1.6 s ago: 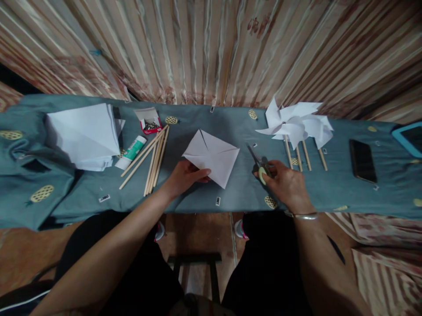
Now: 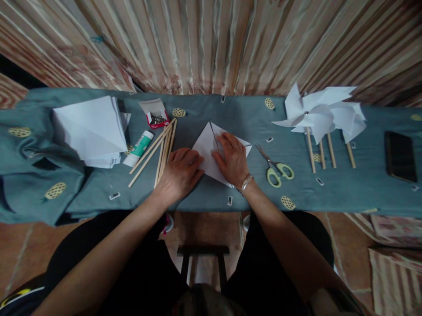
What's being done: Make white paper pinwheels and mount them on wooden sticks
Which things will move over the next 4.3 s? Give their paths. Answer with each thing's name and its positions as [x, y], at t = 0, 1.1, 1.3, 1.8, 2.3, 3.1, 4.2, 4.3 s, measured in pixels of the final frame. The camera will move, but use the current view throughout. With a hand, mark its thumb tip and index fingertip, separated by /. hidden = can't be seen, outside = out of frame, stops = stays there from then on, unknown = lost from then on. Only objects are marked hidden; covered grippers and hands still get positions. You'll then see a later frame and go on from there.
green and white glue stick: [140, 147] [140, 147] [140, 147] [140, 147] [140, 147] [139, 147] [240, 162] [251, 156]
white glue stick cap: [130, 161] [130, 161] [130, 161] [130, 161] [130, 161] hidden [201, 183] [178, 163]
left hand: [202, 170]/[205, 163] [215, 178]/[219, 165] [218, 178]/[223, 167] [217, 177]/[223, 167] [217, 177]/[223, 167] [139, 155]/[137, 145] [210, 186]/[211, 176] [185, 166]/[185, 157]
right hand: [213, 151]/[215, 137] [227, 148]/[233, 130] [229, 149]/[237, 131] [235, 148]/[239, 134] [248, 145]/[251, 132] [238, 148]/[240, 133] [245, 153]/[235, 156] [261, 143]/[247, 148]

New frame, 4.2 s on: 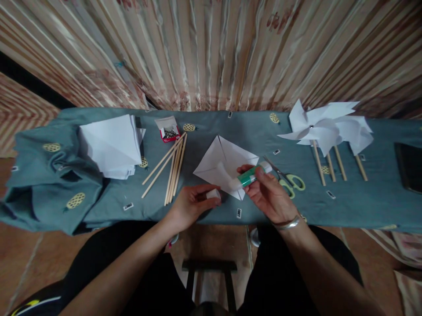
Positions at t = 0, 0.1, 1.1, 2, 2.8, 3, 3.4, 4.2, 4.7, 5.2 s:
green and white glue stick: [251, 176] [261, 169] [254, 169] [245, 157] [240, 158] [239, 158] [237, 159] [238, 163] [241, 163] [242, 161]
white glue stick cap: [213, 195] [190, 175] [157, 158] stops
left hand: [222, 198]/[221, 188] [197, 178]/[197, 169] [220, 192]/[226, 179] [232, 195]/[235, 177] stops
right hand: [256, 167]/[246, 169] [271, 157]/[257, 162] [267, 153]/[257, 159] [241, 160]/[242, 153] [232, 163]/[234, 156] [230, 163]/[233, 156] [228, 165]/[230, 157] [229, 169]/[229, 162] [232, 168]/[233, 161] [232, 166]/[236, 160]

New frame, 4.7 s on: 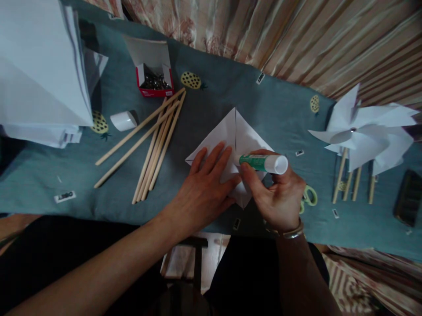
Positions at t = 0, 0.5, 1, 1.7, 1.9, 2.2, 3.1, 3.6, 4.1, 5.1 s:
green and white glue stick: [262, 162] [263, 160] [265, 159] [264, 158] [264, 157] [262, 156] [267, 160] [288, 156] [287, 156] [246, 171]
white glue stick cap: [123, 120] [123, 120] [123, 120] [123, 120] [123, 120] [123, 120] [123, 120] [123, 120] [123, 121] [210, 167]
left hand: [233, 199]/[239, 177] [231, 199]/[241, 176] [231, 199]/[240, 177] [231, 199]/[241, 176] [232, 199]/[241, 176] [231, 199]/[240, 177] [231, 198]/[241, 177] [199, 155]/[210, 124] [121, 127]/[128, 107] [215, 181]/[213, 158]
right hand: [244, 167]/[249, 156] [246, 163]/[252, 155] [247, 162]/[253, 153] [248, 161]/[253, 153] [247, 160]/[252, 152] [245, 160]/[249, 150] [250, 163]/[255, 155] [298, 153]/[285, 155] [309, 150]/[290, 152] [254, 175]/[250, 163]

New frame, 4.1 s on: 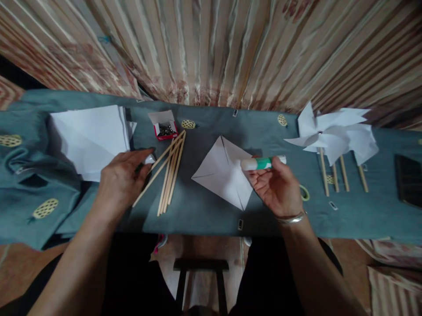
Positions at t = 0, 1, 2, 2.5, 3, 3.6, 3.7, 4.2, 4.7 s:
green and white glue stick: [264, 163] [234, 178] [180, 156] [147, 156] stops
white glue stick cap: [150, 159] [208, 179] [159, 165] [134, 164] [135, 169] stops
left hand: [150, 163]/[153, 150] [213, 188]/[210, 173] [175, 169]/[172, 158] [144, 165]/[142, 156] [207, 195]/[209, 183] [230, 197]/[234, 195] [230, 195]/[234, 194] [229, 191]/[232, 182] [229, 189]/[234, 186]
right hand: [273, 157]/[263, 160] [237, 180]/[235, 172] [237, 183]/[231, 172] [255, 186]/[249, 181] [258, 193]/[244, 180] [260, 195]/[244, 183] [255, 194]/[244, 183] [240, 183]/[239, 185] [235, 178]/[235, 179]

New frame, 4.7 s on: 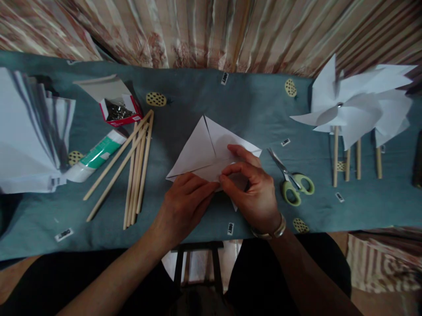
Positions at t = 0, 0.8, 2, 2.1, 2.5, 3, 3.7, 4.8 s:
white paper square with diagonal cuts: [216, 160] [216, 161] [215, 160] [216, 160] [216, 162] [214, 161] [213, 166] [209, 165]
left hand: [214, 191]/[220, 187] [213, 190]/[220, 184] [211, 190]/[219, 183] [212, 190]/[218, 183] [211, 191]/[217, 185] [206, 191]/[214, 183] [216, 210]/[217, 199] [211, 205]/[220, 192]
right hand: [223, 176]/[222, 177] [228, 173]/[224, 173] [220, 180]/[208, 170] [220, 183]/[208, 170] [229, 183]/[210, 170] [254, 157]/[247, 139] [246, 182]/[241, 174] [223, 181]/[219, 182]

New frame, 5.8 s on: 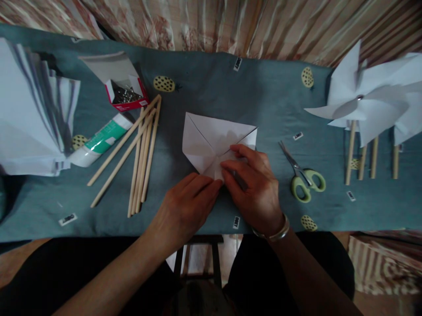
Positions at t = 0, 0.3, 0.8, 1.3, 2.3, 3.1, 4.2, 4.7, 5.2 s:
left hand: [219, 191]/[224, 187] [218, 191]/[224, 188] [219, 192]/[224, 186] [217, 190]/[224, 186] [216, 193]/[222, 184] [190, 176]/[203, 169] [222, 201]/[226, 197] [221, 198]/[224, 198] [220, 198]/[225, 197]
right hand: [228, 169]/[220, 167] [227, 171]/[218, 167] [228, 173]/[218, 168] [224, 171]/[214, 161] [256, 148]/[251, 119] [252, 178]/[248, 168] [255, 191]/[237, 181] [241, 194]/[234, 194] [239, 194]/[231, 187]

